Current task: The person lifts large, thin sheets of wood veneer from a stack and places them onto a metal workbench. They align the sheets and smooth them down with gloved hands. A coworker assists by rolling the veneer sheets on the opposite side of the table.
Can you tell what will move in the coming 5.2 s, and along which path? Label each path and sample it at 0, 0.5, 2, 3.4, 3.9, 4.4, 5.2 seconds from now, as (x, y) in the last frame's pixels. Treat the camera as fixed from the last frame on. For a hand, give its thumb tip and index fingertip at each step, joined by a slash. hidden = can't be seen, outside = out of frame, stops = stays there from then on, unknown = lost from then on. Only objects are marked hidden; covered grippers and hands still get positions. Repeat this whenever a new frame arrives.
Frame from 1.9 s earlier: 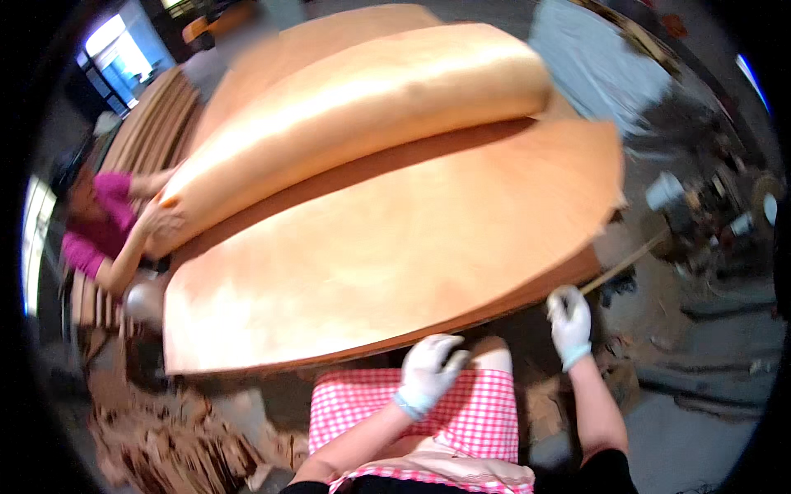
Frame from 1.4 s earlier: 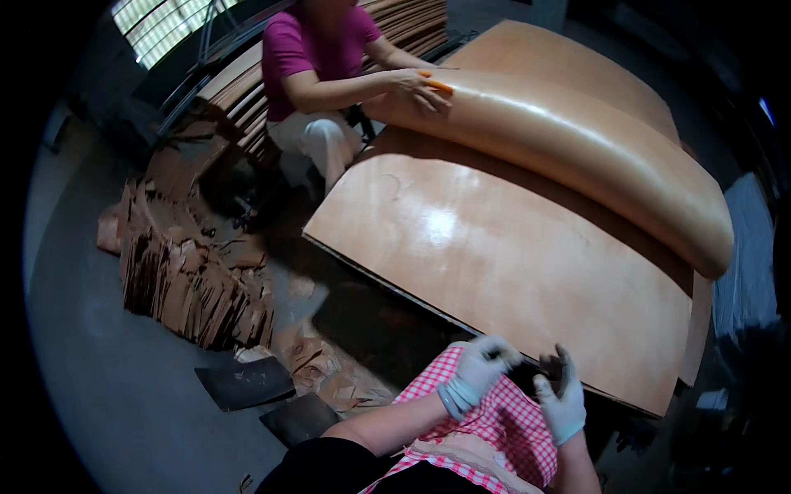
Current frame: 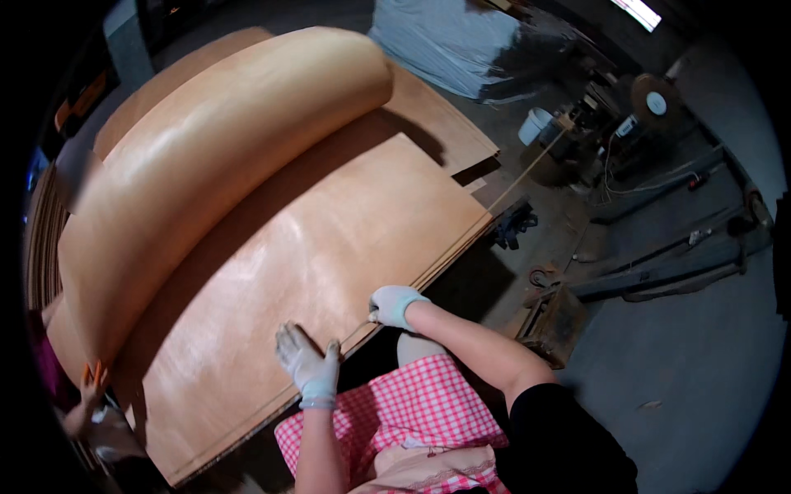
narrow brown veneer tape: (356, 332) (412, 288) (248, 422) (419, 289) (503, 214) (410, 358) (285, 406)
left hand: (335, 344)/(289, 322) (321, 356)/(279, 332) (179, 467)/(179, 469) (329, 360)/(281, 337) (338, 355)/(312, 341) (347, 412)/(343, 407) (223, 444)/(222, 448)
right hand: (379, 316)/(386, 307) (483, 222)/(485, 218) (399, 303)/(403, 296) (488, 223)/(487, 221) (455, 250)/(459, 248) (338, 430)/(325, 402) (388, 329)/(387, 325)

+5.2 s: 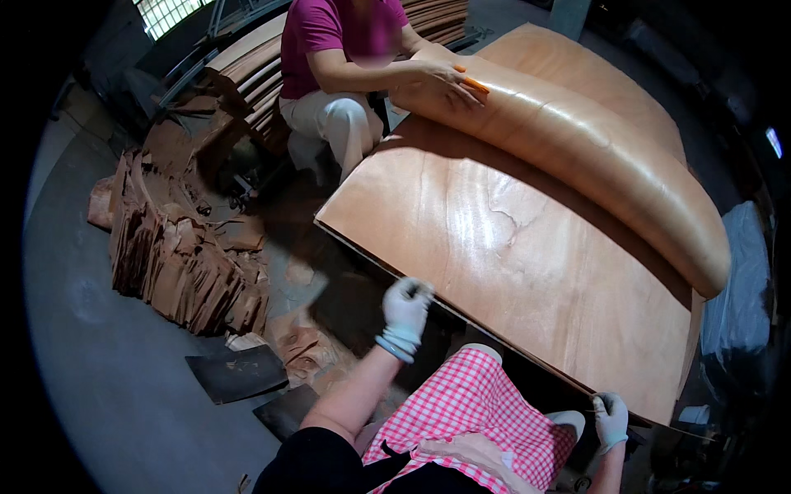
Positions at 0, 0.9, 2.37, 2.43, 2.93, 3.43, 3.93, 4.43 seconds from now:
narrow brown veneer tape: (513, 348) (474, 325) (661, 443) (666, 433) (618, 417) (464, 312) (490, 330) (573, 381)
left hand: (426, 288)/(425, 289) (318, 216)/(299, 211) (551, 369)/(555, 336) (560, 383)/(560, 362) (553, 389)/(553, 388) (327, 221)/(322, 222) (337, 214)/(320, 204) (564, 371)/(575, 328)
right hand: (597, 401)/(597, 398) (588, 388)/(592, 393) (653, 417)/(651, 420) (642, 419)/(642, 420) (571, 404)/(582, 385) (606, 399)/(609, 400) (584, 392)/(592, 397) (583, 388)/(584, 389)

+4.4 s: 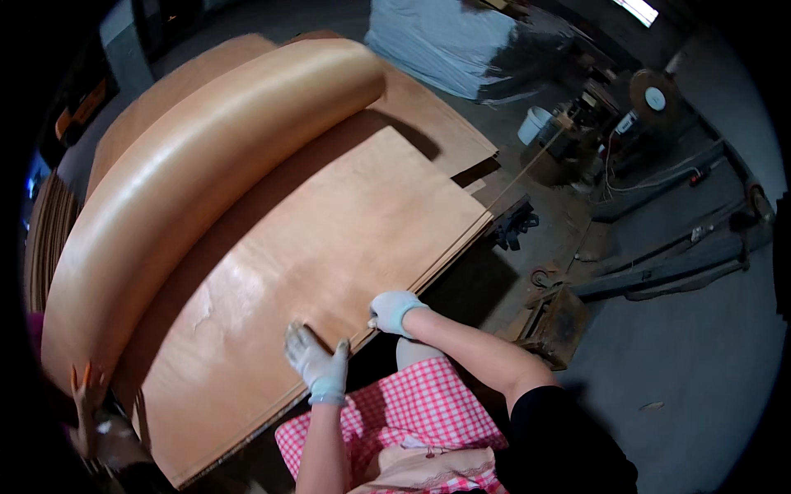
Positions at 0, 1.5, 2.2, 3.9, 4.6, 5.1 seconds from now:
narrow brown veneer tape: (358, 336) (288, 403) (260, 418) hidden (281, 420) (240, 443)
left hand: (341, 344)/(292, 323) (253, 426)/(250, 428) (180, 475)/(179, 477) (381, 385)/(361, 370) (223, 455)/(223, 460) (180, 475)/(184, 478)
right hand: (375, 323)/(381, 315) (333, 376)/(332, 365) (391, 308)/(403, 294) (375, 375)/(372, 370) (366, 343)/(367, 337) (368, 345)/(378, 336)

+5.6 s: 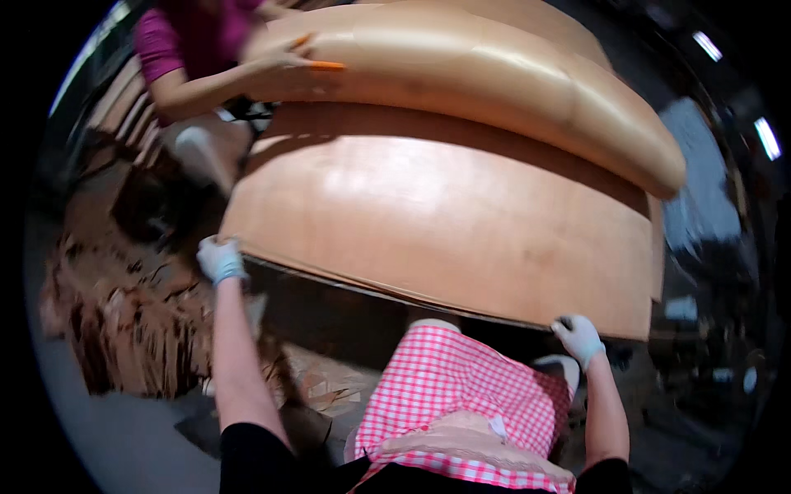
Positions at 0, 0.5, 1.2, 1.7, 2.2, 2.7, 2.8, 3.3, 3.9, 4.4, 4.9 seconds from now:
narrow brown veneer tape: (389, 291) (451, 301) (581, 328) (669, 346) (632, 360) (421, 296) (399, 291) (407, 290) (530, 320) (585, 327) (663, 342)
left hand: (232, 237)/(219, 237) (227, 221)/(192, 221) (523, 313)/(522, 267) (526, 310)/(527, 274) (545, 373)/(549, 364) (280, 253)/(277, 258) (237, 242)/(233, 242) (225, 234)/(220, 234) (524, 311)/(527, 270) (510, 311)/(513, 270) (521, 308)/(522, 288)
right hand: (553, 327)/(556, 325) (555, 321)/(563, 324) (627, 332)/(626, 330) (641, 334)/(639, 336) (545, 376)/(547, 368) (578, 329)/(579, 328) (584, 327)/(587, 326) (560, 323)/(570, 323) (542, 322)/(545, 321) (632, 335)/(633, 332) (629, 332)/(627, 334)

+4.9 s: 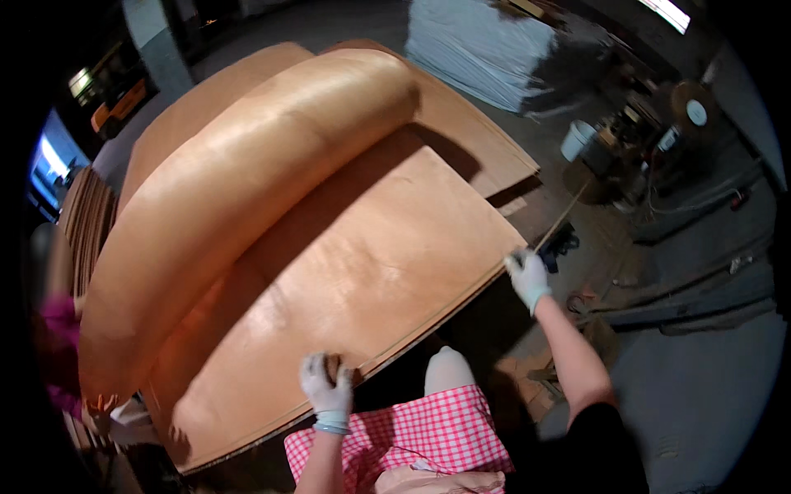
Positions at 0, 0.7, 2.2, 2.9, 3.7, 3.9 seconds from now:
narrow brown veneer tape: (559, 222) (320, 419) (376, 361) (443, 314) (439, 374) (318, 437)
left hand: (344, 369)/(327, 357) (297, 430)/(296, 433) (355, 362)/(315, 337) (346, 376)/(310, 349) (364, 426)/(360, 420) (301, 442)/(300, 445)
right hand: (505, 260)/(509, 258) (349, 410)/(348, 405) (395, 346)/(405, 333) (525, 244)/(532, 239) (346, 438)/(346, 431) (345, 432)/(339, 422)

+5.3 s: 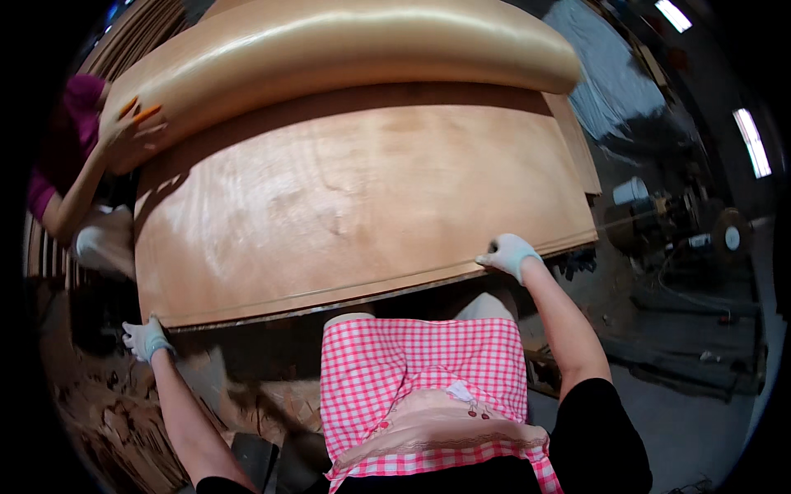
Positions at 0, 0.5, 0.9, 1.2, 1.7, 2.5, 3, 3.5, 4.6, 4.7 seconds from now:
narrow brown veneer tape: (328, 291) (454, 265) (515, 258) (632, 236) (579, 283) (298, 300) (369, 286) (490, 259) (578, 288) (579, 300)
left hand: (148, 314)/(123, 323) (417, 266)/(383, 224) (398, 275)/(371, 231) (400, 277)/(371, 235) (490, 328)/(486, 312) (165, 311)/(163, 316) (202, 276)/(175, 275) (441, 269)/(420, 222) (475, 330)/(473, 315) (471, 339)/(469, 328)
right hand: (480, 261)/(493, 260) (483, 260)/(485, 256) (581, 241)/(580, 239) (594, 237)/(595, 241) (480, 332)/(479, 323) (516, 256)/(522, 250) (482, 263)/(493, 258) (530, 252)/(527, 249) (474, 334)/(471, 329) (466, 347)/(462, 339)

